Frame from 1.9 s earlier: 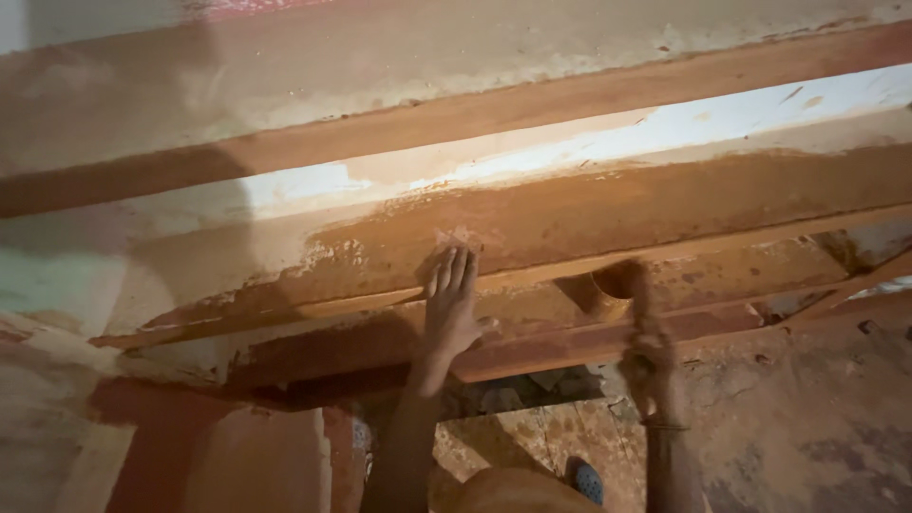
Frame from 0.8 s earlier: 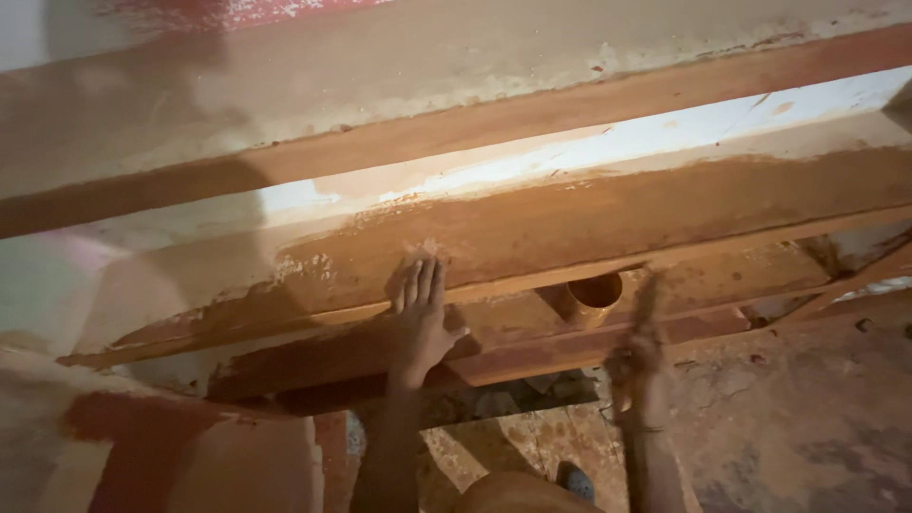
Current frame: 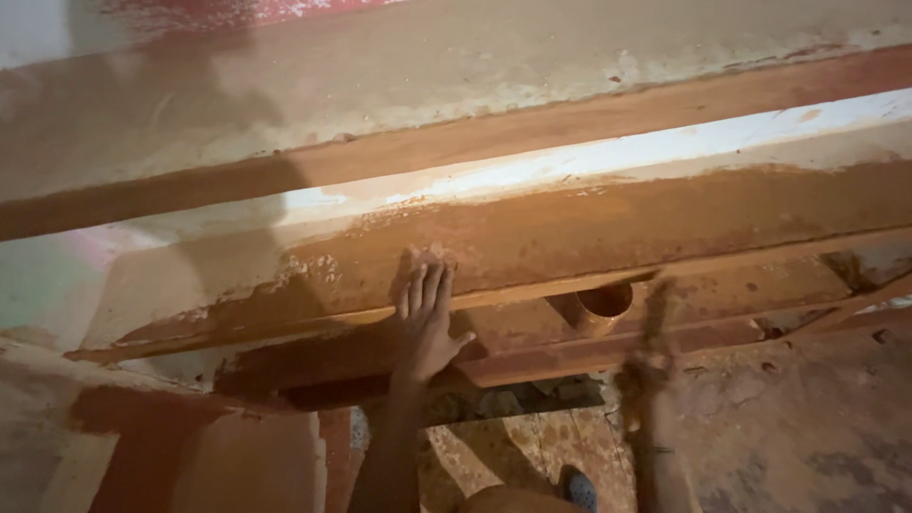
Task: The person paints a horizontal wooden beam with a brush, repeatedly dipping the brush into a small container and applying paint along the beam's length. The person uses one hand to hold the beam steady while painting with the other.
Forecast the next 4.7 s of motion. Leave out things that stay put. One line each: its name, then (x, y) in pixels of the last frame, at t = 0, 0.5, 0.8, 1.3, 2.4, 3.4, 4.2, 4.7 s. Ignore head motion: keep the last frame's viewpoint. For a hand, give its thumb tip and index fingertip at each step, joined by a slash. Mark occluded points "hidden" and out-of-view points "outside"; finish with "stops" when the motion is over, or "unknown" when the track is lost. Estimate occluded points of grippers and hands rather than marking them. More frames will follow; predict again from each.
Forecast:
wooden-handled paintbrush: (653, 328) (597, 321) (698, 343) (530, 334) (642, 324) (685, 333) (671, 351) (501, 343)
right hand: (634, 349)/(640, 325) (610, 352)/(598, 330) (674, 349)/(678, 335) (550, 374)/(545, 349) (643, 351)/(645, 324) (660, 343)/(666, 328) (650, 362)/(665, 337) (523, 373)/(514, 347)

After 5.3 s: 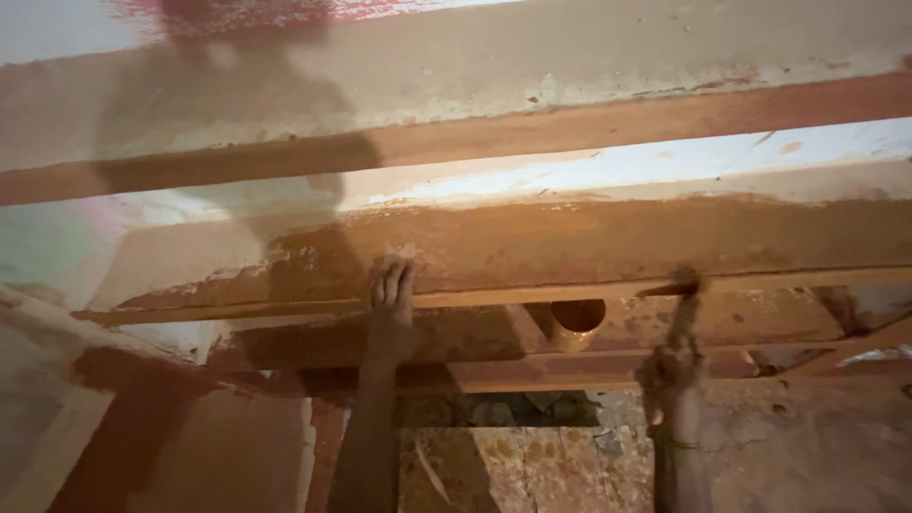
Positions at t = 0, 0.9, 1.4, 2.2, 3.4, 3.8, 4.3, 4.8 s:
wooden-handled paintbrush: (681, 322) (557, 319) (439, 330) (581, 340) (578, 393) (610, 369) (590, 316) (584, 317)
left hand: (458, 313)/(414, 247) (458, 336)/(430, 252) (424, 325)/(394, 241) (370, 331)/(329, 257) (372, 330)/(332, 259) (458, 359)/(437, 298) (564, 376)/(538, 303) (558, 376)/(525, 308)
right hand: (669, 340)/(667, 339) (536, 336)/(546, 323) (430, 348)/(431, 323) (570, 348)/(585, 317) (577, 408)/(579, 378) (601, 399)/(603, 357) (587, 322)/(576, 302) (585, 317)/(580, 301)

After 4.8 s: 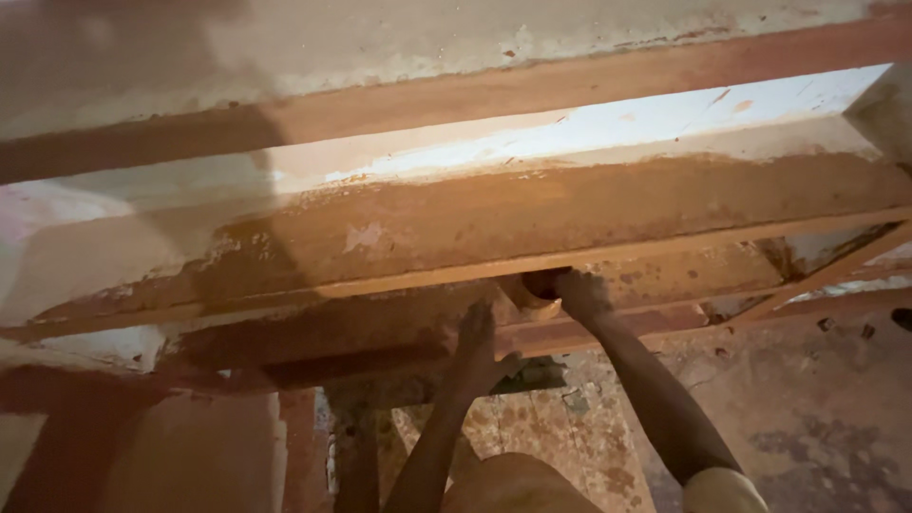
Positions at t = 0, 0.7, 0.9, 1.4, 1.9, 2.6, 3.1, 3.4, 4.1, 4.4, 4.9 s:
wooden-handled paintbrush: (556, 286) (575, 302) (572, 302) (564, 316) (419, 330) (593, 304) (347, 343) (401, 311) (496, 317) (310, 340) (514, 326)
left hand: (535, 347)/(497, 283) (519, 329)/(480, 265) (509, 332)/(467, 268) (409, 335)/(360, 280) (238, 321)/(194, 283) (247, 309)/(212, 273) (233, 302)/(217, 267) (237, 305)/(220, 271) (241, 310)/(214, 270) (249, 308)/(215, 267) (260, 311)/(223, 266)
right hand: (557, 286)/(550, 271) (585, 313)/(579, 287) (582, 312)/(578, 283) (573, 328)/(572, 300) (415, 378)/(431, 343) (562, 332)/(577, 306) (357, 389)/(364, 350) (409, 374)/(405, 332) (491, 341)/(498, 311) (337, 380)/(332, 352) (495, 365)/(517, 319)

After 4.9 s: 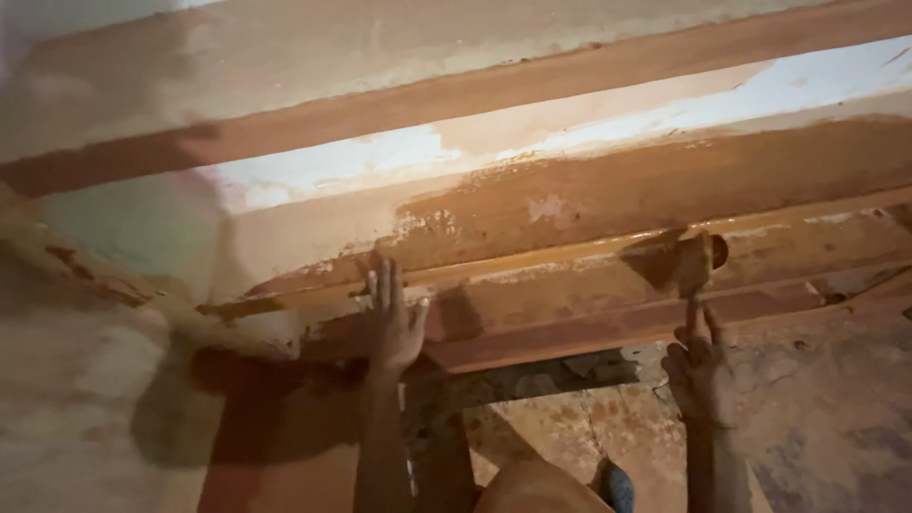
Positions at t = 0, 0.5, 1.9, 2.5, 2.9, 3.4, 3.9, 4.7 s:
wooden-handled paintbrush: (694, 289) (410, 326) (475, 303) (724, 283) (666, 291) (533, 309) (502, 315) (394, 319)
left hand: (435, 287)/(397, 246) (345, 299)/(311, 262) (341, 301)/(316, 264) (340, 293)/(297, 259) (341, 293)/(294, 262) (349, 301)/(310, 264) (349, 297)/(319, 256) (343, 295)/(322, 251)
right hand: (679, 328)/(693, 284) (420, 369)/(413, 329) (493, 366)/(491, 320) (716, 325)/(732, 289) (659, 329)/(668, 300) (530, 352)/(543, 320) (498, 367)/(519, 322) (415, 362)/(418, 325)

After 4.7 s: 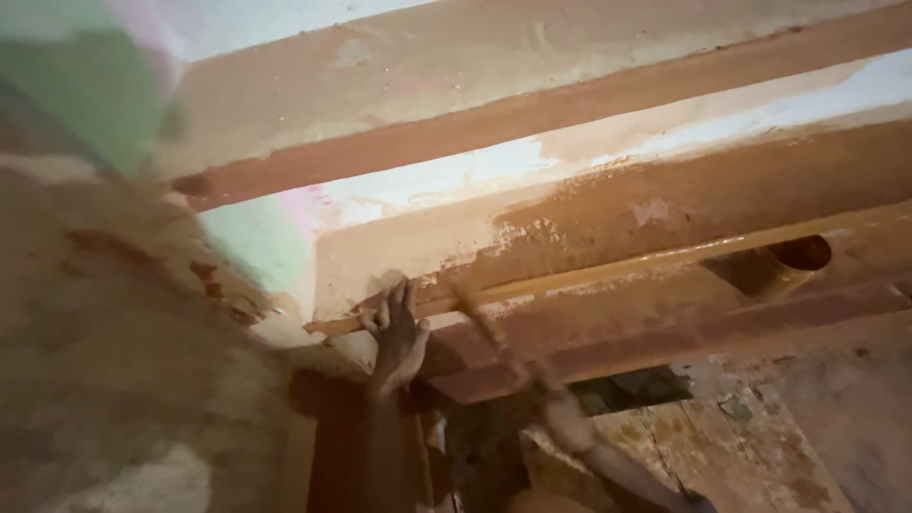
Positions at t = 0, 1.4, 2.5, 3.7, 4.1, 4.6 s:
wooden-handled paintbrush: (489, 332) (643, 310) (509, 352) (709, 314) (516, 339) (631, 320)
right hand: (516, 375)/(513, 338) (632, 348)/(645, 319) (543, 390)/(538, 361) (681, 347)/(698, 311) (520, 393)/(517, 345) (630, 358)/(635, 339)

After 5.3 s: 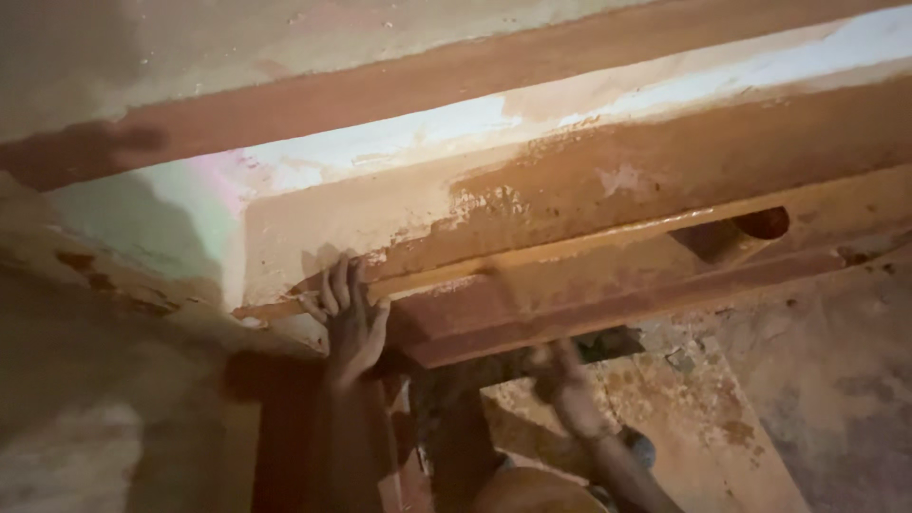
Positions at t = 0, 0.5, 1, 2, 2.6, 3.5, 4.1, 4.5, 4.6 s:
wooden-handled paintbrush: (530, 313) (618, 282) (408, 321) (408, 317) (542, 283) (680, 289) (469, 346) (410, 385) (391, 390)
left hand: (396, 288)/(362, 246) (392, 284)/(355, 237) (301, 289)/(278, 242) (325, 268)/(317, 249) (321, 269)/(313, 234) (308, 254)/(300, 213) (472, 381)/(450, 349) (449, 393)/(421, 371) (429, 385)/(408, 366)
right hand: (541, 357)/(544, 315) (602, 327)/(614, 290) (433, 347)/(423, 318) (440, 360)/(433, 323) (530, 340)/(545, 295) (634, 337)/(659, 303) (490, 379)/(488, 334) (469, 392)/(458, 360) (492, 354)/(485, 327)

